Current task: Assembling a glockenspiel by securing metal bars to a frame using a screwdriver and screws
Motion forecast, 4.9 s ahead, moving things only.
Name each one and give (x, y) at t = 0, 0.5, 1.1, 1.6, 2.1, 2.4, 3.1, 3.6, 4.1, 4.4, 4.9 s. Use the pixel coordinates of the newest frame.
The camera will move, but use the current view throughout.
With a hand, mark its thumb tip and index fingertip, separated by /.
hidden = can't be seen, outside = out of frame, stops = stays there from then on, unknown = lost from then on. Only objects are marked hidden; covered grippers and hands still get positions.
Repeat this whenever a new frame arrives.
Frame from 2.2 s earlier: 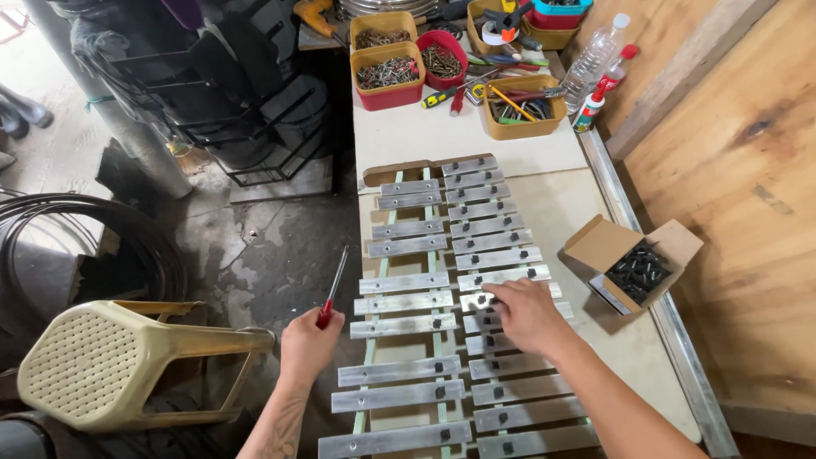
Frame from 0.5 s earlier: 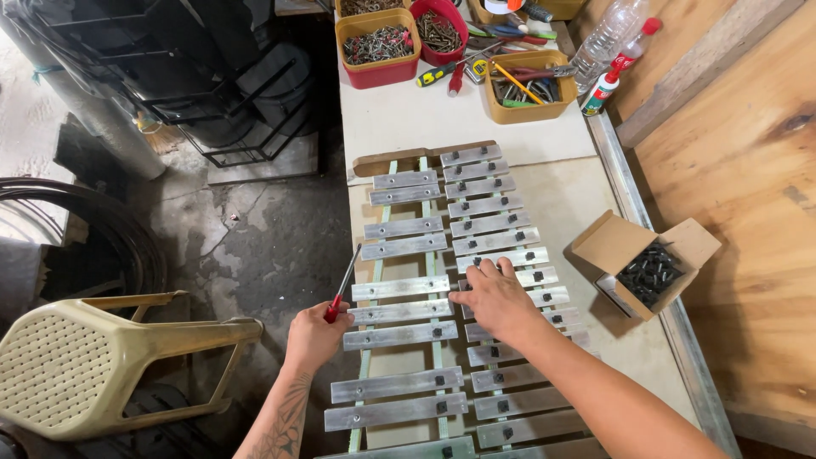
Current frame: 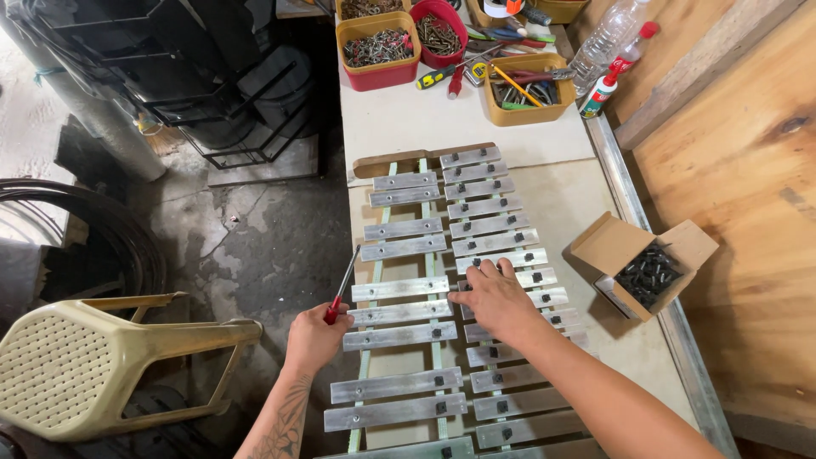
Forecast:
red-handled screwdriver: (339, 296) (331, 299) (333, 297) (335, 297) (336, 296) (335, 295) (322, 294) (313, 305) (311, 303) (312, 303) (330, 305)
small black screw: hidden hidden hidden (451, 318) (450, 317) (451, 317) (451, 294) (432, 307) (430, 307) (432, 305) (450, 292)
left hand: (350, 322)/(346, 311) (350, 322)/(342, 311) (343, 319)/(344, 316) (344, 319)/(345, 315) (344, 319)/(346, 315) (345, 317)/(346, 314) (335, 317)/(333, 310) (327, 329)/(327, 323) (325, 329)/(325, 321) (326, 329)/(325, 321) (341, 326)/(337, 317)
right hand: (474, 296)/(457, 301) (510, 296)/(495, 266) (483, 383)/(460, 317) (479, 383)/(454, 317) (477, 381)/(454, 316) (479, 380)/(453, 316) (457, 307)/(456, 288) (447, 303)/(442, 299) (440, 305)/(434, 304) (443, 301)/(436, 298) (452, 294)/(452, 288)

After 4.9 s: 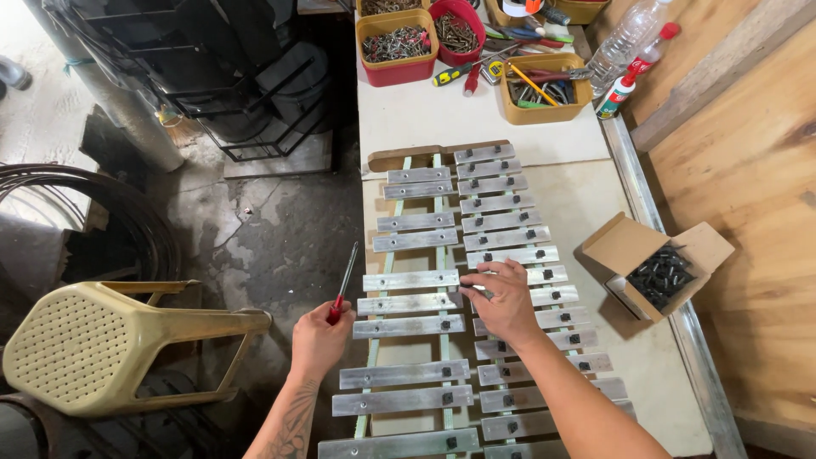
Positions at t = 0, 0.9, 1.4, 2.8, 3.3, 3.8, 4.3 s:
red-handled screwdriver: (342, 295) (345, 293) (343, 294) (406, 303) (424, 297) hidden hidden
small black screw: (460, 287) (440, 303) (441, 301) (441, 302) (442, 301) hidden hidden
left hand: (352, 315)/(348, 307) (356, 316)/(351, 306) (353, 314)/(348, 306) (395, 309)/(395, 306) (423, 296)/(418, 282) (451, 284)/(443, 288) (454, 286)/(454, 286)
right hand: (462, 289)/(463, 282) (447, 302)/(444, 299) (448, 302)/(442, 299) (444, 306)/(445, 295) (446, 306)/(444, 296) (449, 307)/(452, 305) (452, 298)/(451, 305)

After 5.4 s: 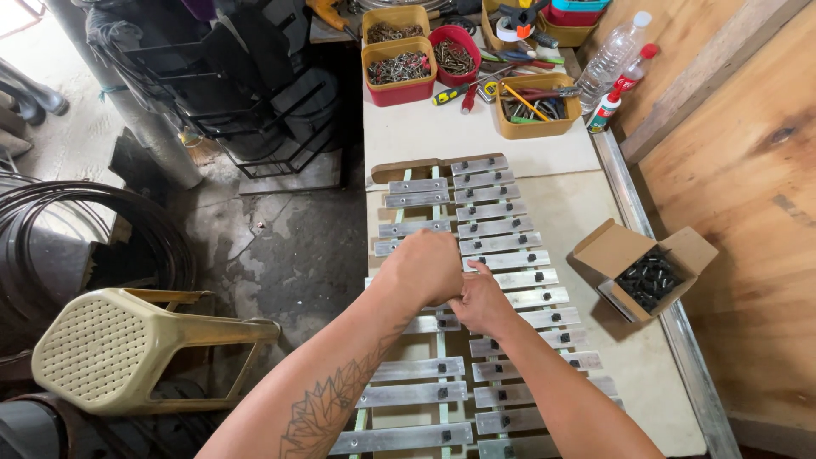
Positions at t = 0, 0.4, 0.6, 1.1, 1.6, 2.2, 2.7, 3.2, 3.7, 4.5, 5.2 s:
right hand: (454, 298)/(446, 299) (452, 296)/(453, 304) (457, 296)/(459, 308) (446, 295)/(458, 310) (456, 298)/(459, 305) (446, 295)/(452, 306) (435, 296)/(442, 297) (449, 300)/(460, 308) (453, 298)/(462, 314) (452, 300)/(462, 313) (446, 297)/(458, 310)

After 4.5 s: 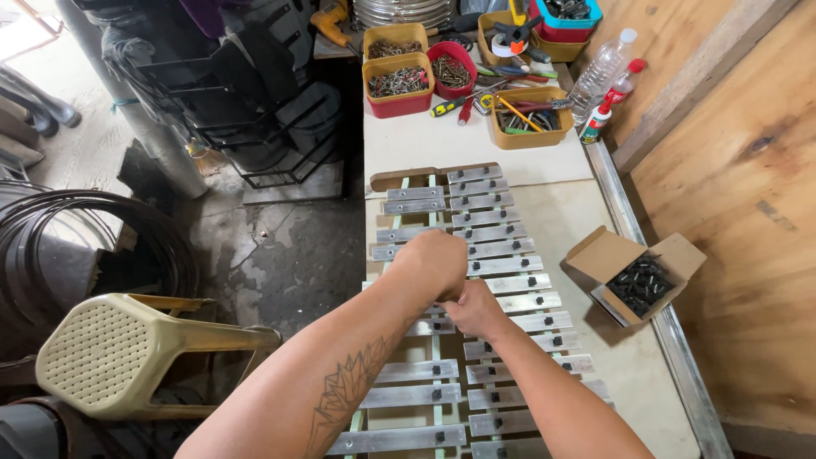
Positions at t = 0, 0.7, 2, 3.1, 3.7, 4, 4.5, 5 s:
left hand: (450, 274)/(449, 273) (445, 281)/(447, 279) (447, 278)/(444, 276) (442, 285)/(439, 278) (453, 273)/(447, 278) (438, 284)/(431, 276) (453, 280)/(448, 282) (454, 274)/(437, 289)
right hand: (448, 301)/(457, 314) (442, 299)/(453, 312) (443, 296)/(446, 302) (432, 299)/(437, 300) (441, 297)/(448, 304) (428, 293)/(440, 303) (441, 292)/(452, 301) (431, 293)/(444, 304)

